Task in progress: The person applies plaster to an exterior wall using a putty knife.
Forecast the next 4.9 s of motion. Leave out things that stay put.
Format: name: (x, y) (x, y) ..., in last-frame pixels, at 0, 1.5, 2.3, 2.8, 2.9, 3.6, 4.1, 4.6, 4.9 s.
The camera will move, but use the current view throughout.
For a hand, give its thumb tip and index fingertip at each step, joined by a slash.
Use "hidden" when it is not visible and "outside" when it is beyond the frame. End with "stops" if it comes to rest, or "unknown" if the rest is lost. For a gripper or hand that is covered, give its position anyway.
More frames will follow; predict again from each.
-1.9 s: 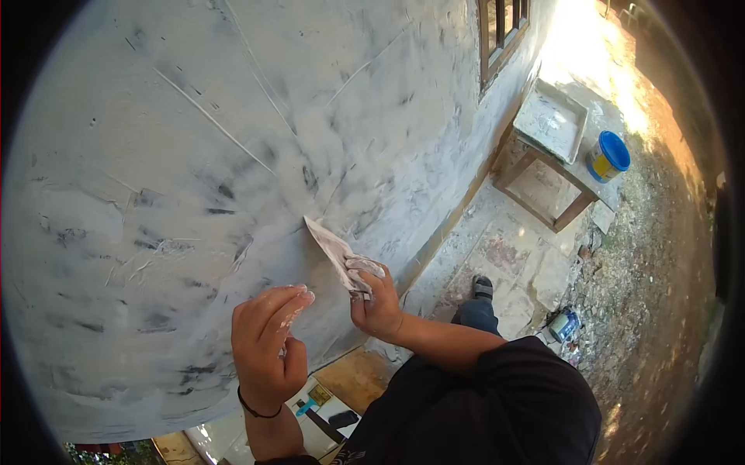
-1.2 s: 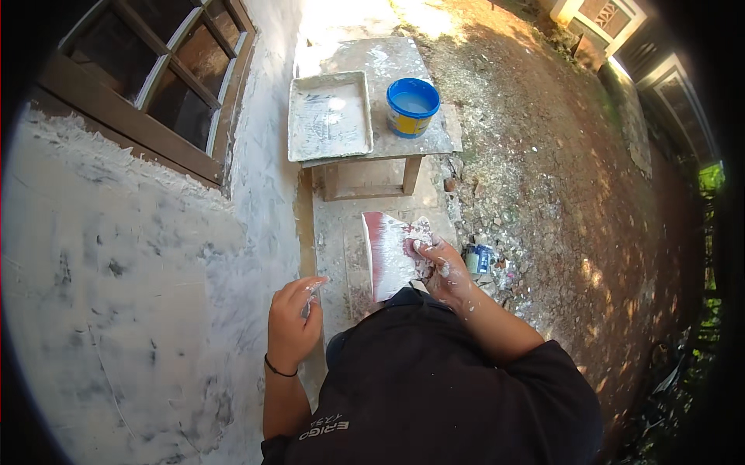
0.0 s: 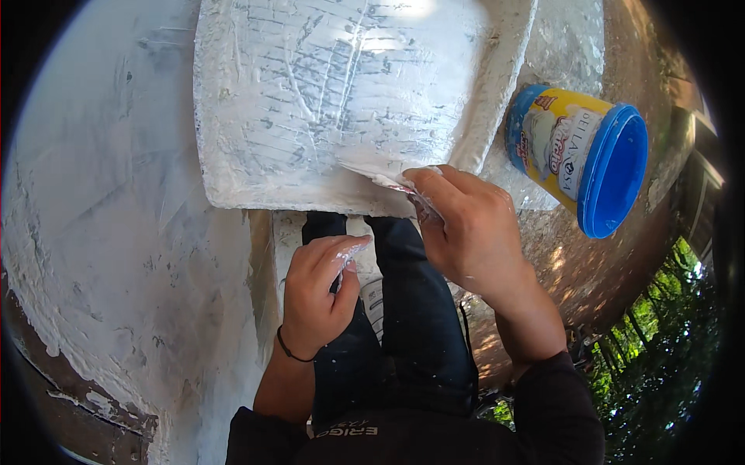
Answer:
plaster-covered red putty knife: (396, 186) (382, 202) (401, 201) (381, 317) (346, 388) outside outside outside outside
left hand: (347, 265)/(364, 243) (331, 285)/(342, 261) (345, 288)/(359, 268) (312, 416)/(312, 411) (305, 451)/(303, 451) outside outside outside outside
right hand: (425, 208)/(409, 182) (425, 231)/(402, 208) (429, 202)/(416, 167) (453, 315)/(391, 257) (408, 402)/(336, 350) outside outside outside outside

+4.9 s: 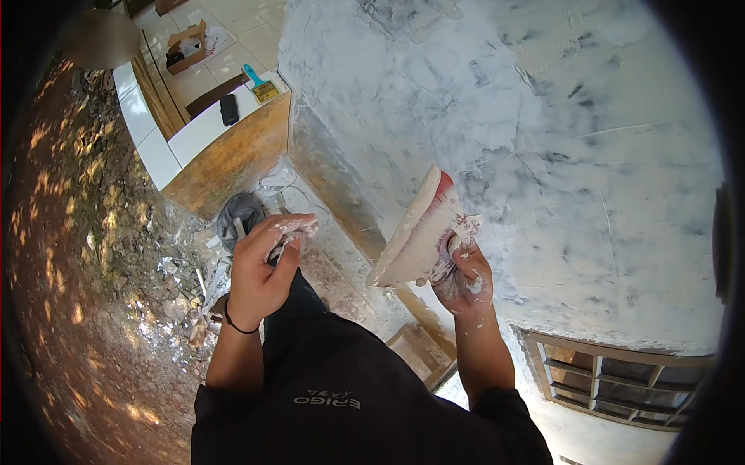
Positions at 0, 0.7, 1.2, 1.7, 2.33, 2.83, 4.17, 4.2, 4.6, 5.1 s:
plaster-covered red putty knife: (428, 232) (360, 46) (394, 22) outside outside outside outside outside outside outside
left hand: (293, 238)/(307, 223) (227, 119)/(238, 106) (262, 85)/(275, 65) (284, 2)/outside (290, 12)/outside (300, 19)/outside (269, 40)/(282, 23) (267, 40)/(279, 23) (277, 40)/(291, 22) (298, 44)/(314, 26)
right hand: (451, 257)/(446, 224) (375, 34)/(376, 30) (425, 20)/(391, 8) outside (425, 5)/outside (449, 28)/(432, 9) outside outside (402, 8)/outside (448, 21)/(434, 3)

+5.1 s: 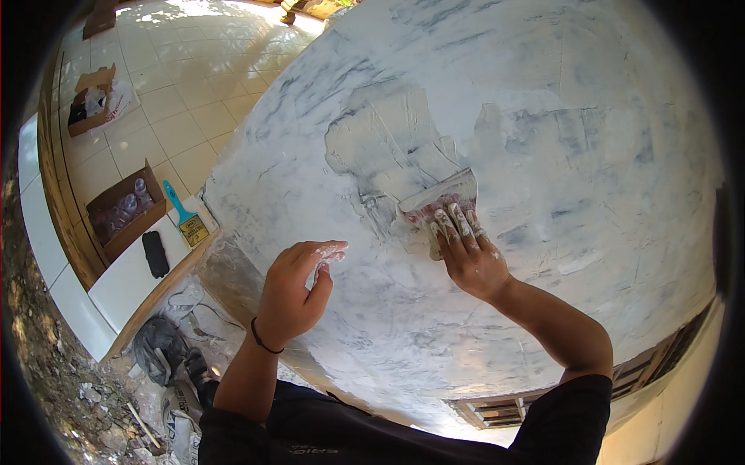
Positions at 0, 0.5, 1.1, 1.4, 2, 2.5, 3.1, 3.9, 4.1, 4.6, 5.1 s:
plaster-covered red putty knife: (440, 203) (424, 172) (422, 209) (427, 145) (440, 226) (419, 172) (444, 251) (442, 216) (445, 238) (459, 229) (438, 222)
left hand: (316, 268)/(338, 249) (325, 266)/(346, 247) (354, 287)/(377, 264) (358, 288)/(393, 261) (346, 278)/(373, 257) (357, 278)/(386, 258) (356, 273)/(383, 256) (352, 282)/(377, 264) (353, 284)/(379, 266) (340, 282)/(371, 263) (376, 234)/(409, 222)
right hand: (452, 248)/(445, 225) (439, 221)/(429, 197) (447, 204)/(437, 196) (438, 120)/(427, 117) (450, 268)/(449, 251) (440, 222)/(429, 198) (465, 292)/(456, 266) (452, 252)/(452, 233) (459, 275)/(458, 255) (472, 254)/(468, 246) (433, 245)/(430, 241)

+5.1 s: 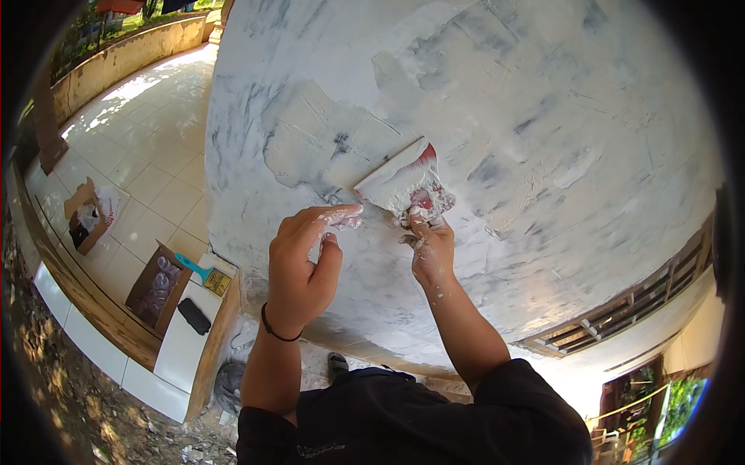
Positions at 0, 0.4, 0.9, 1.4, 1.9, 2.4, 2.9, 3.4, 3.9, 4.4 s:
plaster-covered red putty knife: (410, 186) (403, 184) (396, 185) (421, 216) (409, 219) (378, 194) (451, 249) (395, 209) (334, 165) (432, 240)
left hand: (323, 240)/(348, 215) (355, 185)/(382, 164) (356, 161)/(382, 143) (319, 191)/(341, 170) (325, 232)/(348, 208) (286, 175)/(310, 163) (305, 155)/(332, 146) (267, 165)/(295, 154) (226, 158)/(251, 141) (271, 168)/(301, 157)
right hand: (414, 211)/(411, 207) (406, 208)/(402, 206) (405, 207)/(403, 207) (430, 238)/(426, 233) (417, 244)/(419, 240) (384, 219)/(386, 214) (442, 272)/(447, 268) (358, 228)/(374, 228) (320, 202)/(333, 200) (433, 258)/(439, 256)

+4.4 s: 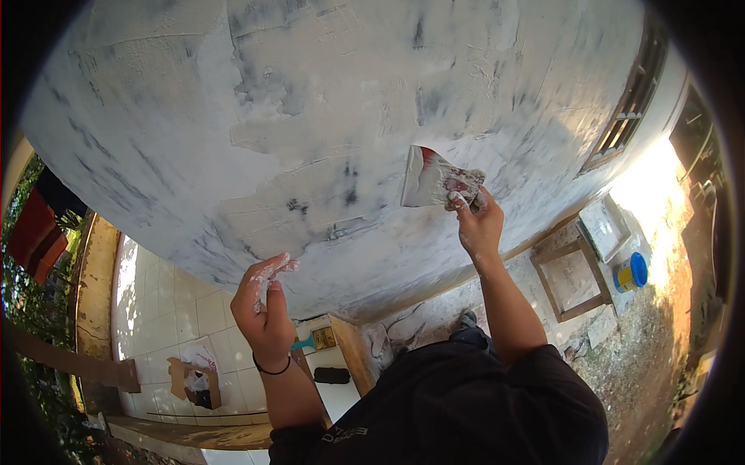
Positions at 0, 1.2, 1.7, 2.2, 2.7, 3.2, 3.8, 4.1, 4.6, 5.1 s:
plaster-covered red putty knife: (439, 181) (420, 197) (276, 238) (351, 200) (452, 196) (319, 213) (320, 204) (291, 80) (346, 222) (346, 219)
left hand: (273, 287)/(282, 259) (265, 284)/(272, 260) (235, 344)/(231, 313) (264, 304)/(265, 277) (279, 284)/(287, 255) (251, 325)/(249, 294) (252, 316)/(254, 293) (259, 295)/(264, 270) (260, 303)/(268, 283) (267, 293)/(278, 273)
right hand: (453, 196)/(456, 188) (415, 231)/(426, 230) (271, 288)/(274, 277) (371, 212)/(377, 203) (460, 224)/(467, 219) (305, 264)/(309, 259) (368, 218)/(357, 204) (334, 64)/(324, 27) (375, 248)/(371, 248) (384, 212)/(371, 201)

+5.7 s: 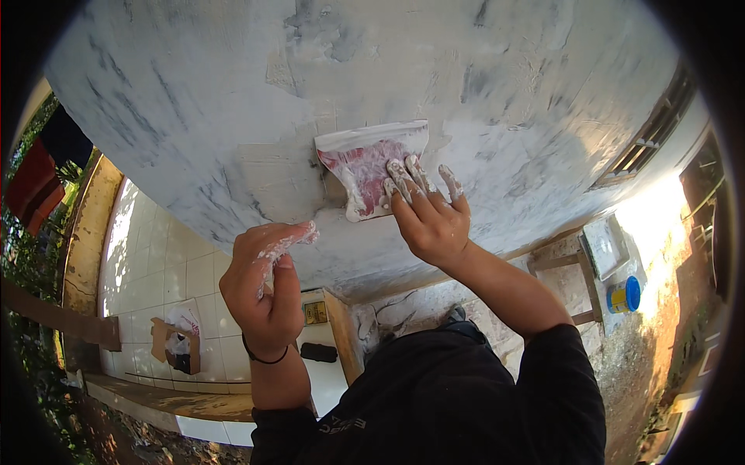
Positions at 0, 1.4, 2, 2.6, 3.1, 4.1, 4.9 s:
plaster-covered red putty knife: (371, 166) (440, 187) (335, 170) (391, 247) (555, 255) (599, 261) (600, 259)
left hand: (280, 256)/(295, 235) (296, 263)/(314, 242) (253, 315)/(259, 293) (314, 270)/(325, 251) (500, 235)/(512, 231) (587, 254)/(589, 256) (582, 257)/(584, 259)
right hand: (403, 204)/(399, 197) (441, 218)/(445, 217) (305, 215)/(319, 201) (403, 274)/(406, 261) (564, 266)/(565, 258) (603, 270)/(603, 264) (605, 267)/(604, 261)

